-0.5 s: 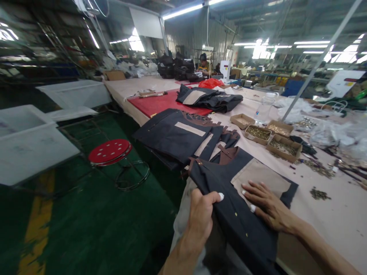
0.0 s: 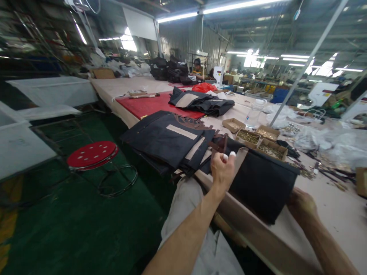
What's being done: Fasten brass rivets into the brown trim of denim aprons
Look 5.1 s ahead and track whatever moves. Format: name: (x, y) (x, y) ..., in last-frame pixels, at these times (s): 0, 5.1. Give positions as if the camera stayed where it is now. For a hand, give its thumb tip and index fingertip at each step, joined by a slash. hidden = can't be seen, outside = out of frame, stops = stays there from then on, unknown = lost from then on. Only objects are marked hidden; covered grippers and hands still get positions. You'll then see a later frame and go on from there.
dark denim apron with brown trim and beige patch: (261, 183) (230, 158)
left hand: (233, 161)/(229, 163) (209, 105)/(209, 106)
right hand: (293, 186)/(289, 185) (261, 153)/(259, 154)

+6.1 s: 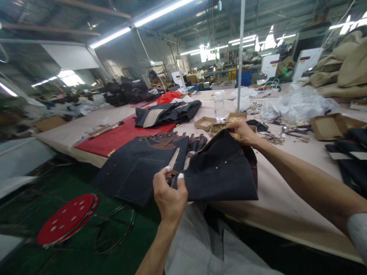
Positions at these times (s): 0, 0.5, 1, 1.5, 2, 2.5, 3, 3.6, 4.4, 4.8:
dark denim apron with brown trim and beige patch: (219, 170) (216, 175) (219, 177) stops
left hand: (181, 176)/(171, 167) (236, 167)/(235, 169) (231, 165)/(235, 159) (232, 165)/(234, 164) (236, 162)/(234, 162) (234, 162)/(233, 161) (236, 163)/(232, 160) (234, 164)/(233, 161) (233, 164)/(233, 162) (230, 162)/(230, 158)
right hand: (226, 137)/(225, 137) (225, 144)/(223, 146) (244, 167)/(241, 164) (246, 168)/(244, 167) (245, 165)/(246, 166) (245, 165)/(246, 166) (245, 162)/(246, 164) (262, 150)/(262, 150) (241, 164)/(241, 165) (239, 163)/(237, 160)

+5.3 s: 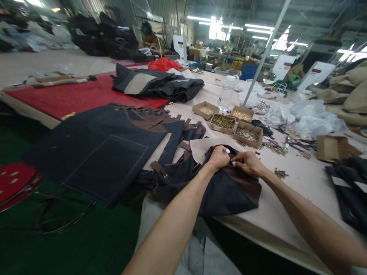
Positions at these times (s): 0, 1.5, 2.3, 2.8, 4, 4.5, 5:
right hand: (239, 164)/(233, 163) (246, 172)/(246, 173) (246, 171)/(244, 171) (243, 173)/(246, 170) (282, 149)/(286, 153) (245, 164)/(247, 161) (239, 168)/(240, 166)

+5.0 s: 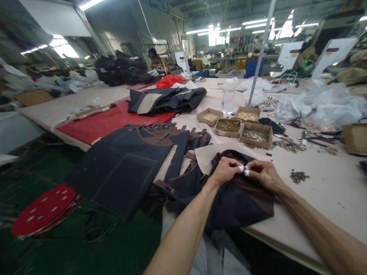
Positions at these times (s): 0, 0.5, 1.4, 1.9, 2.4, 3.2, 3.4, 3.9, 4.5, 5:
left hand: (242, 170)/(244, 168) (241, 169)/(242, 171) (239, 169)/(241, 168) (238, 167)/(239, 166) (241, 171)/(242, 172) (244, 173)/(243, 174) (246, 176)/(246, 175) stops
right hand: (246, 173)/(248, 171) (246, 173)/(247, 172) (247, 173)/(246, 170) (245, 175)/(244, 175) (248, 174)/(247, 174) (256, 180)/(253, 175) (258, 181)/(254, 179) (260, 184)/(255, 183) stops

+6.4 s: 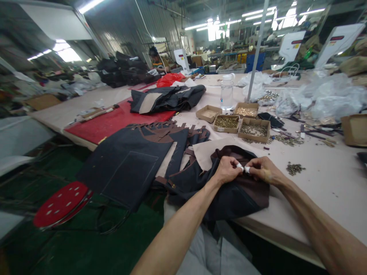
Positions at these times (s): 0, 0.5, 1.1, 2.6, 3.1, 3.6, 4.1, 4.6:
left hand: (242, 170)/(241, 169) (242, 171)/(241, 169) (242, 172)/(243, 169) (234, 164)/(234, 161) (233, 164)/(233, 162) stops
right hand: (249, 173)/(247, 172) (246, 171)/(246, 168) (248, 172)/(250, 173) (243, 170)/(240, 166) (243, 167)/(240, 166) (250, 164)/(247, 161) (270, 153)/(268, 153) (267, 155)/(270, 158)

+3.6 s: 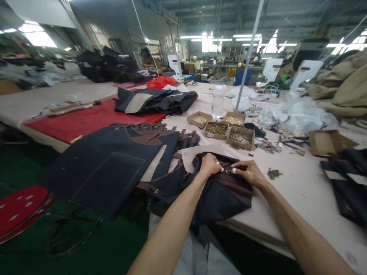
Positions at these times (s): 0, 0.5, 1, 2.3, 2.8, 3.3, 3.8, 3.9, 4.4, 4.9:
dark denim apron with brown trim and beige patch: (206, 188) (206, 188) (209, 189) (211, 189) (209, 189) (208, 189) (214, 191) (217, 189) (222, 143) (219, 176)
left hand: (221, 169)/(219, 165) (220, 169)/(219, 165) (221, 171)/(219, 167) (219, 168)/(219, 165) (219, 168)/(217, 166) (218, 165)/(214, 156) (224, 164)/(228, 157) (222, 156)/(226, 152) (225, 109)/(226, 102) (193, 162)/(197, 158)
right hand: (238, 169)/(236, 167) (255, 160)/(254, 160) (253, 162)/(255, 164) (226, 172)/(229, 170) (225, 170)/(230, 169) (242, 164)/(239, 162) (244, 163)/(242, 157) (244, 163)/(247, 150) (253, 159)/(248, 157) (249, 160)/(247, 153)

